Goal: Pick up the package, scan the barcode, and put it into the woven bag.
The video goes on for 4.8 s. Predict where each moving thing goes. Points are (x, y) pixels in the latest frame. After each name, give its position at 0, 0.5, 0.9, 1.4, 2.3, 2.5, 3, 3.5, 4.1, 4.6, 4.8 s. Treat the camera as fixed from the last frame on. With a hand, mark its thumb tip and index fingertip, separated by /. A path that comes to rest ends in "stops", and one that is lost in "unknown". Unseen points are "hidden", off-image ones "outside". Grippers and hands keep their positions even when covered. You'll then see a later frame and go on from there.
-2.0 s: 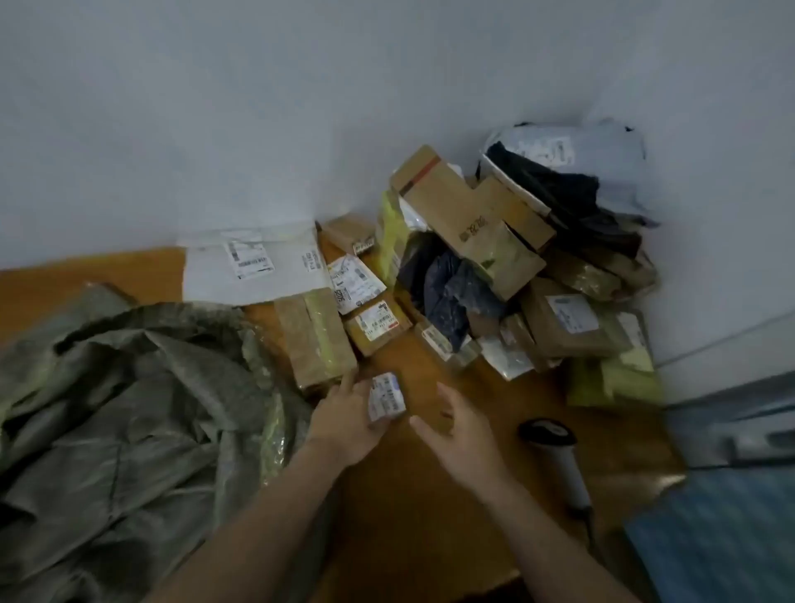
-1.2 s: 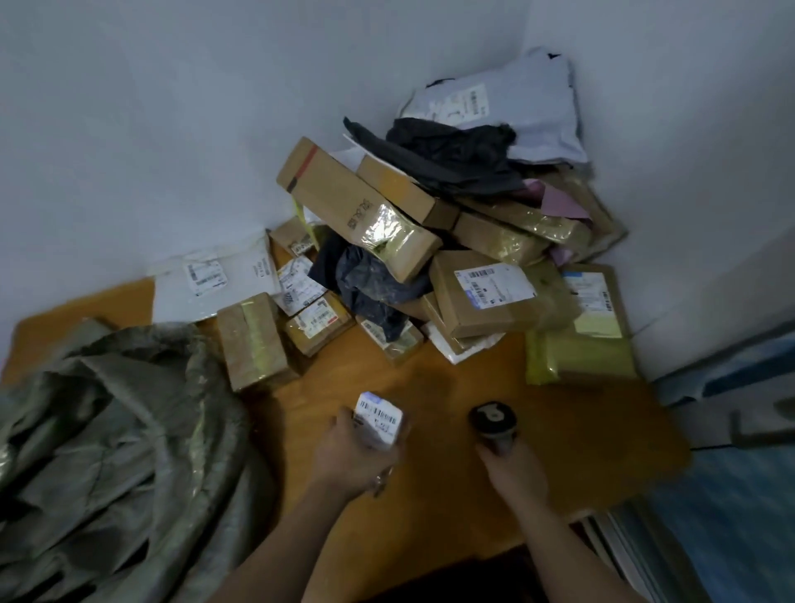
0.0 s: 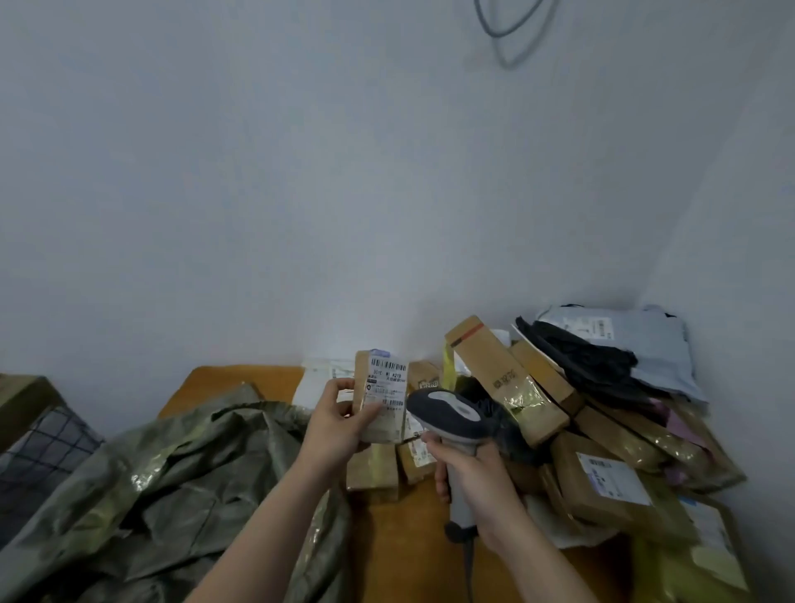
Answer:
handheld barcode scanner: (455, 438) (442, 445) (439, 449) (312, 471) (381, 467) (407, 484) (449, 494) (484, 474) (476, 496) (462, 498) (455, 498)
small box with large white label: (380, 395) (373, 387) (372, 392) (249, 505) (213, 498) stops
taped cardboard box with 010 label: (373, 470) (373, 470) (373, 470) (373, 470) (373, 470) (372, 442) (383, 441) (405, 464) (397, 443) (386, 450) (381, 451)
left hand: (381, 401)/(366, 389) (373, 419)/(364, 386) (369, 425)/(362, 392) (235, 501)/(211, 510) (384, 463)/(351, 439) (405, 475)/(361, 439) (390, 459)/(362, 446) (376, 485)/(393, 470) (377, 449)/(363, 426) (366, 450)/(351, 428) (360, 451)/(345, 430)
right hand: (424, 440)/(423, 455) (415, 448)/(433, 491) (414, 455)/(431, 498) (310, 495)/(316, 515) (383, 496)/(385, 505) (405, 516)/(409, 531) (433, 516)/(434, 532) (455, 467)/(446, 454) (434, 497)/(440, 526) (421, 499)/(431, 530) (418, 502)/(425, 531)

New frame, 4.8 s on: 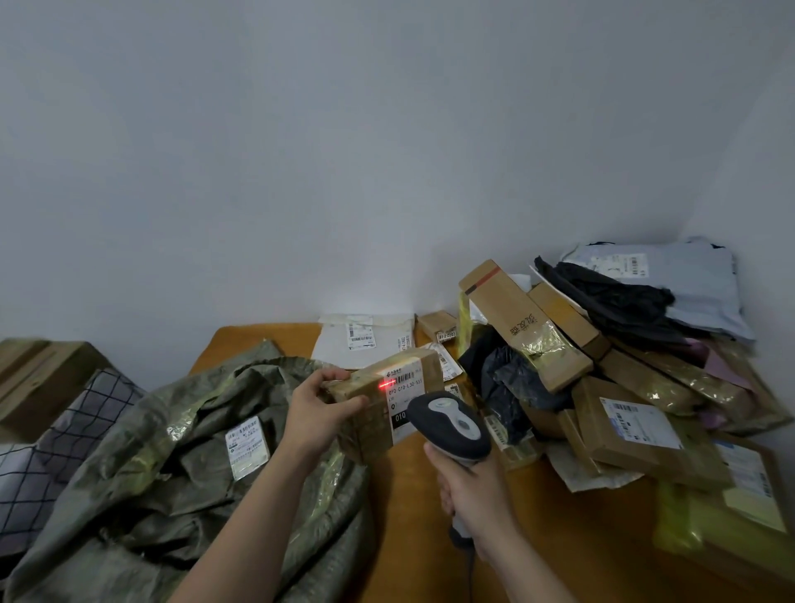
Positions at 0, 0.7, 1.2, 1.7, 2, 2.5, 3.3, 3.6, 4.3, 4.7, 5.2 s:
handheld barcode scanner: (452, 445) (365, 435) (306, 425) (372, 386) (388, 399) (401, 413) (407, 434) (419, 450) (435, 455) (425, 448) (338, 431)
taped cardboard box with 010 label: (389, 400) (268, 421) (258, 440) stops
large white padded envelope: (364, 338) (364, 338) (364, 338) (364, 338) (362, 339) (365, 337) (355, 366) (369, 377) (370, 378) (350, 380) (255, 440)
left hand: (367, 400)/(351, 381) (216, 436)/(214, 443) (246, 453)/(232, 466) (335, 337)/(321, 329) (345, 355)/(325, 355) (339, 348)/(334, 346) (307, 403)/(302, 374) (316, 414)/(311, 383) (315, 415)/(310, 385) (295, 416)/(290, 389) (198, 493)/(198, 497)
right hand: (424, 449)/(430, 477) (339, 443)/(351, 470) (287, 433)/(292, 456) (352, 387)/(354, 404) (372, 399)/(371, 416) (381, 410)/(382, 430) (383, 437)/(395, 469) (393, 453)/(407, 493) (408, 458)/(421, 501) (397, 450)/(408, 490) (311, 436)/(319, 423)

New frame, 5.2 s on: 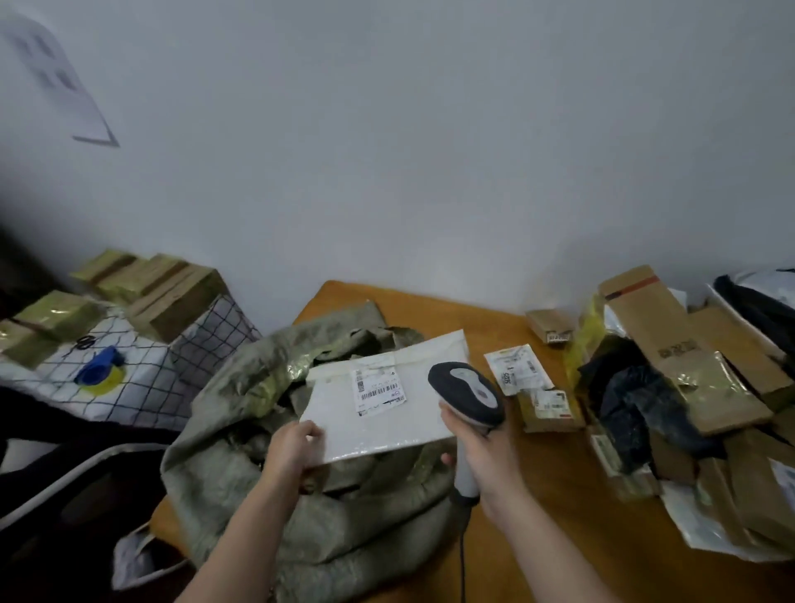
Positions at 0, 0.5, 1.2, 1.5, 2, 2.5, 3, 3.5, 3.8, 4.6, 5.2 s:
handheld barcode scanner: (468, 414) (380, 390) (358, 386) (373, 383) (377, 383) (387, 382) (487, 399) (578, 436) (585, 443) (566, 439) (543, 449)
large white padded envelope: (383, 399) (320, 437) (250, 376) (302, 409) (330, 402) (331, 411) (308, 417) stops
small white pouch with 5025 label: (518, 369) (518, 369) (518, 369) (518, 369) (518, 369) (518, 369) (518, 369) (521, 371) (518, 373) (509, 382) (489, 398)
green woven bag: (317, 460) (317, 460) (317, 460) (317, 460) (355, 420) (359, 401) stops
left hand: (318, 432)/(318, 435) (333, 404)/(319, 385) (240, 364)/(227, 360) (301, 390)/(292, 382) (323, 363)/(289, 324) (369, 449)/(363, 412) (383, 374)/(376, 363) (535, 395)/(525, 384) (533, 379)/(526, 383) (494, 389)/(489, 367) (478, 386)/(469, 358)
right hand: (441, 411)/(449, 400) (354, 401)/(360, 399) (334, 386)/(346, 377) (350, 383)/(361, 375) (355, 379)/(363, 377) (363, 384)/(374, 372) (466, 395)/(476, 383) (555, 423)/(578, 421) (569, 427)/(592, 431) (538, 434)/(545, 426) (513, 445)/(528, 481)

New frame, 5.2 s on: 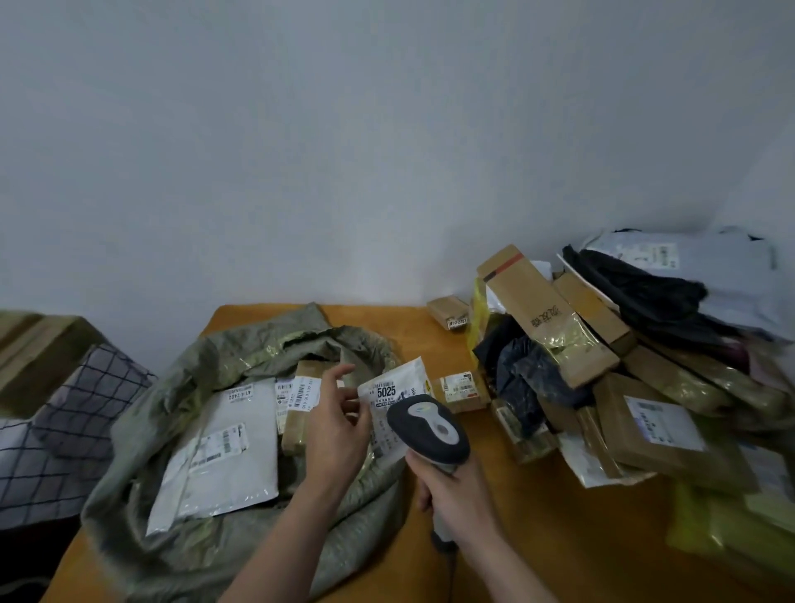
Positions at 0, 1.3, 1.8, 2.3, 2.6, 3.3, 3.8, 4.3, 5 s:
handheld barcode scanner: (432, 448) (367, 457) (343, 439) (470, 441) (496, 458) (509, 441) (497, 438) (486, 443) (478, 430)
small white pouch with 5025 label: (395, 400) (292, 415) (243, 409) stops
small yellow-taped box: (461, 390) (461, 390) (461, 390) (461, 390) (461, 399) (438, 402) (423, 410) (404, 399) (396, 393)
left hand: (369, 396)/(355, 370) (247, 446)/(243, 425) (235, 430)/(221, 419) (444, 389)/(434, 362) (458, 423)/(441, 381) (439, 418)/(422, 392) (430, 460)/(410, 428) (437, 411)/(384, 341) (378, 397)/(367, 376)
right hand: (405, 450)/(420, 486) (341, 461)/(351, 498) (318, 445)/(328, 472) (445, 435)/(455, 461) (474, 452)/(476, 476) (480, 437)/(493, 424) (468, 442)/(467, 417) (458, 449)/(444, 435) (448, 431)/(452, 409)

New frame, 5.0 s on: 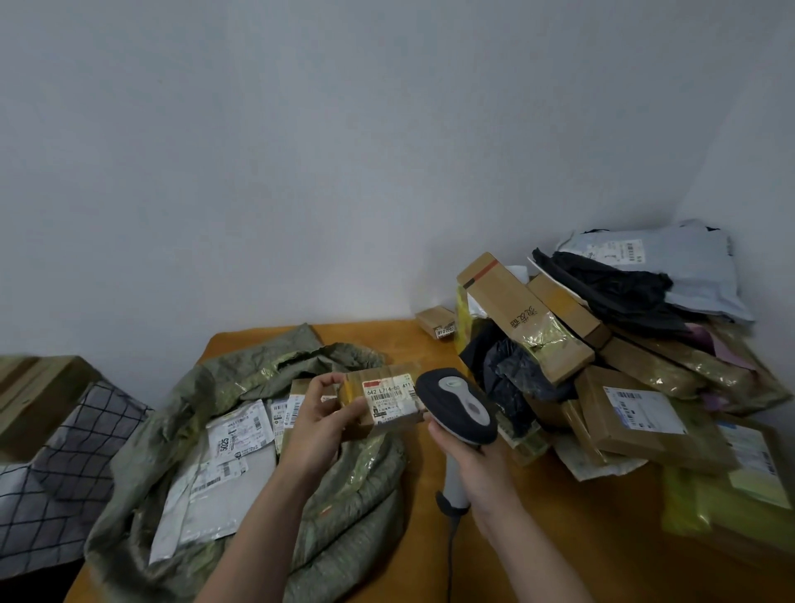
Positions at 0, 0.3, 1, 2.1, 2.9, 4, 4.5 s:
handheld barcode scanner: (457, 425) (424, 435) (365, 439) (396, 396) (473, 411) (433, 448) (443, 462)
small yellow-taped box: (381, 399) (367, 380) (318, 383) (264, 429) stops
small brown cardboard box: (437, 322) (437, 322) (437, 322) (437, 322) (436, 321) (389, 395) (392, 401)
left hand: (363, 403)/(352, 384) (349, 396)/(332, 368) (304, 403)/(283, 379) (324, 364)/(317, 357) (430, 351)/(445, 334) (391, 414)/(374, 386) (392, 422)/(377, 393)
right hand: (428, 428)/(432, 407) (394, 441)/(415, 475) (339, 449)/(350, 467) (374, 395)/(380, 415) (456, 406)/(458, 432) (405, 451)/(426, 479) (411, 468)/(425, 476)

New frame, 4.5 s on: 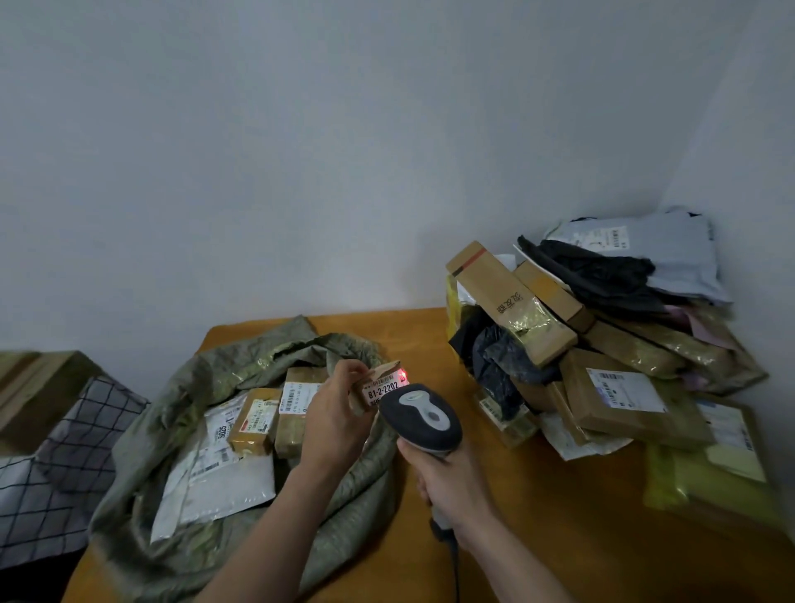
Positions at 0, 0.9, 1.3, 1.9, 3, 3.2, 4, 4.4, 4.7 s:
handheld barcode scanner: (426, 436) (372, 448) (350, 452) (313, 449) (364, 448) (401, 428) (629, 369) (624, 382) (581, 367)
small brown cardboard box: (380, 383) (255, 443) (268, 463) (253, 458) (332, 466) (343, 460) stops
long cardboard box with red stripe: (511, 302) (511, 302) (511, 302) (511, 302) (511, 302) (511, 302) (505, 302) (508, 301) (471, 307)
left hand: (380, 403)/(365, 375) (252, 435)/(231, 420) (265, 470)/(251, 467) (238, 471)/(223, 471) (316, 467)/(309, 471) (349, 423)/(342, 429) (535, 320)/(525, 337) (528, 314)/(515, 325) (487, 321)/(460, 315)
right hand: (396, 443)/(408, 448) (347, 455)/(360, 490) (323, 460)/(329, 460) (288, 456)/(297, 453) (336, 441)/(354, 437) (374, 422)/(394, 414) (606, 352)/(634, 351) (604, 364)/(621, 357) (557, 355)/(553, 343)

